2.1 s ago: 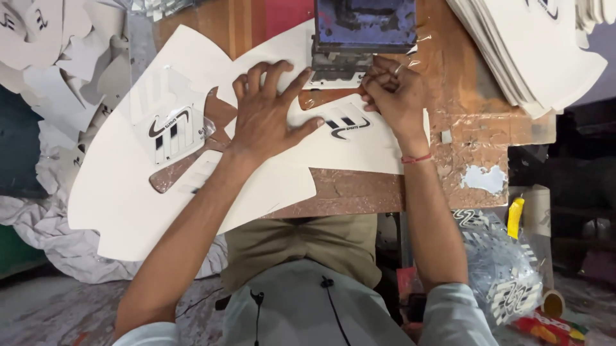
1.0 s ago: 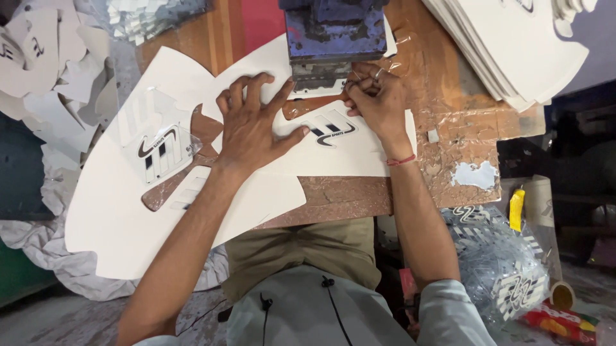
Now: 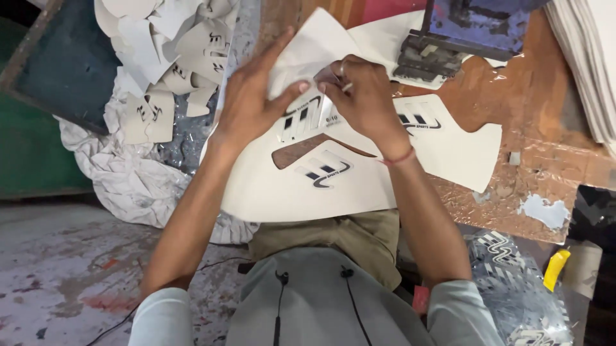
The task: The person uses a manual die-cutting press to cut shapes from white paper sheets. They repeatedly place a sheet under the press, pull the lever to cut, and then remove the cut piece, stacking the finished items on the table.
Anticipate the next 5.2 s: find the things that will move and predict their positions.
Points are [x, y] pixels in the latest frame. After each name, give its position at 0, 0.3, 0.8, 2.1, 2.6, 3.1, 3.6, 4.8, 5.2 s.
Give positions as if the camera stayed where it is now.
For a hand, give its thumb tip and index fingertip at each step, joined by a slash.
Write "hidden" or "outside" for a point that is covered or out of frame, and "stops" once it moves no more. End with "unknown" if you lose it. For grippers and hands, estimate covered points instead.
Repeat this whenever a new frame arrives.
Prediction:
white shoe-upper sheet with logos: [269, 154] [260, 142] [222, 145] outside hidden hidden hidden hidden hidden
white shoe-upper sheet with logos: [404, 96] [404, 96] [404, 96] [404, 96] [371, 109] [281, 137] [217, 134] [207, 131] [207, 131]
white shoe-upper sheet with logos: [599, 58] [599, 58] [599, 58] [599, 58] [599, 58] outside outside [401, 98] [398, 100]
clear logo transfer film: [310, 111] [346, 179] [294, 241] hidden hidden hidden hidden hidden hidden
clear logo transfer film: [419, 77] [419, 77] [419, 77] [419, 77] [419, 77] [316, 68] [258, 82] stops
clear logo transfer film: hidden hidden hidden hidden [509, 186] [539, 182] [539, 182] [539, 182] [566, 201]
left hand: [307, 85]/[293, 43] [295, 70]/[311, 66] [196, 125]/[176, 92] unknown
right hand: [319, 87]/[319, 67] [377, 196]/[358, 193] [319, 263]/[307, 241] [451, 181]/[456, 173] [542, 201]/[562, 178] outside outside [480, 84]/[508, 61] [570, 212]/[603, 207]

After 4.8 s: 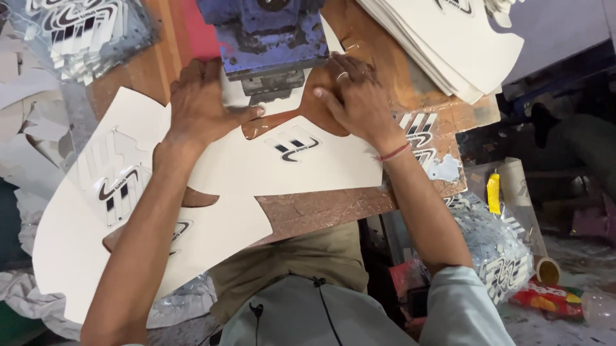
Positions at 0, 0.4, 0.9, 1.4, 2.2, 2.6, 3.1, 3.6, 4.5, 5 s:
white shoe-upper sheet with logos: [87, 235] [87, 235] [87, 235] [87, 235] [87, 235] [87, 235] [114, 259] [138, 246] outside outside
white shoe-upper sheet with logos: [245, 139] [247, 141] [228, 136] [237, 147] [241, 142] [247, 134] [234, 141] stops
clear logo transfer film: [116, 183] [116, 183] [116, 183] [116, 183] [116, 183] [116, 183] [126, 196] [181, 175] hidden hidden
clear logo transfer film: [419, 139] [437, 153] [263, 158] [277, 105] [273, 104] [275, 103] [258, 104] stops
left hand: [260, 114]/[223, 61] [255, 137]/[239, 105] [253, 159]/[243, 113] [263, 155]/[236, 111] [265, 152]/[238, 109] [257, 146]/[233, 103] [102, 183]/[70, 181] [153, 150]/[164, 134] outside unknown
right hand: [317, 94]/[333, 66] [441, 162]/[461, 147] [297, 168]/[287, 146] [300, 100]/[304, 87] [298, 98]/[301, 83] [308, 102]/[306, 89] [294, 185]/[290, 159] [194, 166]/[197, 160] [269, 273]/[259, 250] [330, 174]/[333, 166]

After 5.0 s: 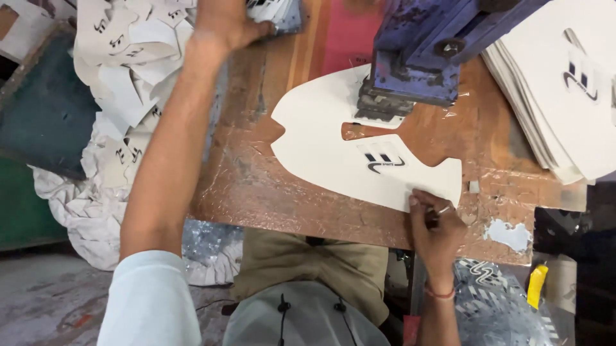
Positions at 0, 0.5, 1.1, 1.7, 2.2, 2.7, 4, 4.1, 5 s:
white shoe-upper sheet with logos: [335, 137] [335, 137] [341, 137] [212, 186] [218, 165] stops
white shoe-upper sheet with logos: [568, 82] [568, 82] [568, 82] [602, 90] [430, 176] [355, 200] [347, 134] [353, 131] [355, 132]
clear logo transfer film: [373, 115] [373, 115] [373, 115] [244, 124] [256, 118] stops
clear logo transfer film: hidden hidden [504, 205] [519, 198] [519, 198] [519, 198] [549, 222] [477, 174] [390, 110]
right hand: [414, 197]/[420, 192] [413, 194]/[418, 187] [521, 215]/[541, 201] [549, 91]/[553, 82] [453, 237]/[441, 212] [432, 207]/[439, 197] [562, 241]/[562, 235] [488, 212]/[492, 197] [409, 110]/[426, 92]

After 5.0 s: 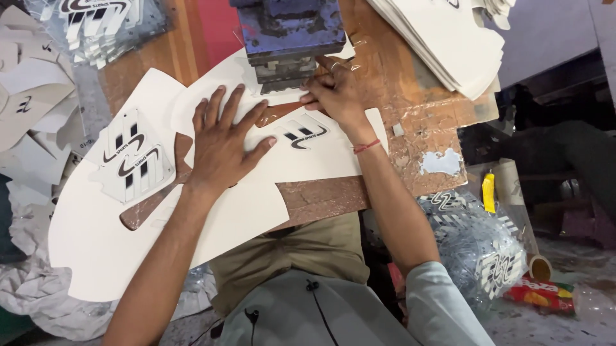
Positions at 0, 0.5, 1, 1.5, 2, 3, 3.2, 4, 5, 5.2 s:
white shoe-upper sheet with logos: [106, 216] [106, 216] [106, 216] [106, 216] [106, 216] [138, 255] [120, 250] outside [36, 68] [36, 68]
white shoe-upper sheet with logos: [255, 125] [249, 128] [248, 130] [249, 130] [246, 126] [246, 126] [246, 126] [246, 126] [185, 186] [137, 230]
white shoe-upper sheet with logos: [452, 29] [452, 29] [452, 29] [452, 29] [452, 29] [452, 29] [452, 29] [452, 29] [452, 29] [476, 6]
clear logo transfer film: [132, 159] [132, 159] [132, 159] [132, 159] [132, 159] outside [200, 294] [397, 133] [426, 139] [424, 145]
clear logo transfer film: [287, 88] [285, 94] [282, 98] [283, 97] [284, 93] [284, 93] [284, 93] [284, 93] [190, 109] [145, 153]
left hand: [275, 140]/[265, 103] [273, 140]/[250, 98] [273, 137]/[252, 99] [273, 140]/[254, 100] [241, 132]/[226, 94] [198, 330]/[200, 328] [209, 275]/[208, 272] outside [160, 113]/[140, 118] [115, 170]/[86, 175]
right hand: [309, 81]/[320, 57] [311, 90]/[311, 85] [308, 89]/[311, 74] [309, 88]/[311, 72] [324, 101]/[327, 90] [192, 156]/[175, 139] [204, 187]/[180, 156] [419, 133]/[415, 122] [428, 111]/[436, 103] [413, 23]/outside

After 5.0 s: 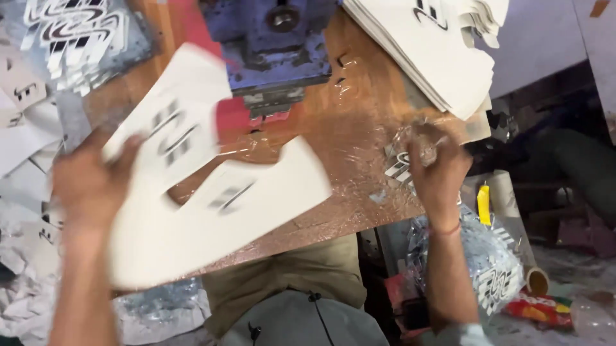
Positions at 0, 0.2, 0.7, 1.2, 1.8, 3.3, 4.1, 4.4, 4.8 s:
white shoe-upper sheet with logos: [168, 211] [120, 256] [95, 249] [80, 250] stops
white shoe-upper sheet with logos: [443, 38] [438, 37] [463, 33] [271, 211] [263, 206] [246, 144] [230, 148] [233, 151] [230, 154]
clear logo transfer film: [409, 159] [408, 164] [408, 164] [408, 164] [408, 164] [238, 173] [263, 145] [280, 109] [273, 116]
clear logo transfer film: [173, 135] [129, 178] [110, 189] [110, 182] stops
left hand: [143, 140]/[122, 144] [97, 196]/[67, 203] [200, 176]/[162, 136] [227, 169]/[217, 120] [272, 188]/[236, 135] [261, 159]/[250, 121] [259, 166]/[249, 123] [266, 161]/[245, 121] [267, 162]/[239, 119]
right hand: [408, 131]/[416, 123] [390, 47]/[409, 21] [449, 14]/[445, 35] [315, 248]/[304, 240] [345, 175]/[354, 144] [279, 163]/[270, 151] [286, 123]/[283, 123] [318, 78]/[313, 80] [301, 110]/[302, 102]

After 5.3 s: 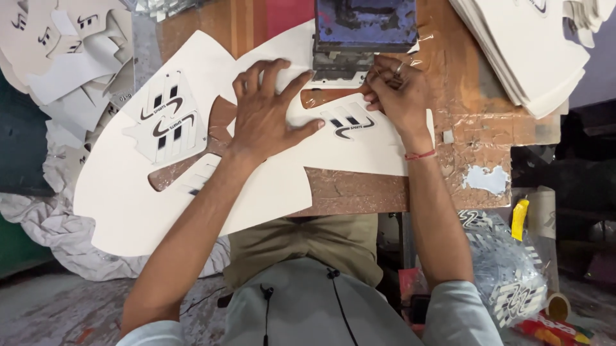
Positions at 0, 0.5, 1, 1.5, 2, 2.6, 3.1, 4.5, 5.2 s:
white shoe-upper sheet with logos: [132, 180] [132, 180] [132, 180] [155, 212] [200, 205] [208, 203] [198, 205] hidden hidden
white shoe-upper sheet with logos: [296, 108] [300, 110] [302, 111] [276, 107] [276, 107] [276, 107] [276, 107] [295, 105] [144, 173]
white shoe-upper sheet with logos: [534, 38] [534, 38] [534, 38] [534, 38] [534, 38] [534, 38] [534, 38] [534, 38] [573, 32]
clear logo transfer film: [337, 79] [336, 81] [336, 82] [335, 73] [335, 73] [335, 73] [335, 73] [335, 73] [174, 123]
clear logo transfer film: [167, 118] [167, 118] [167, 118] [164, 140] [218, 138] [215, 236] [286, 212] [471, 154] [468, 149]
left hand: [323, 126]/[307, 77] [323, 126]/[307, 76] [320, 126]/[307, 75] [154, 137]/[124, 111] [212, 113]/[192, 103] [262, 259]/[258, 259] [282, 208]/[280, 193] [309, 35]/[302, 16] [201, 136]/[160, 93]
right hand: [372, 76]/[373, 60] [372, 74]/[373, 58] [376, 79]/[375, 62] [386, 153]/[387, 137] [246, 112]/[225, 83] [253, 125]/[238, 98] [290, 223]/[276, 182] [487, 97]/[503, 93] [531, 84]/[526, 70]

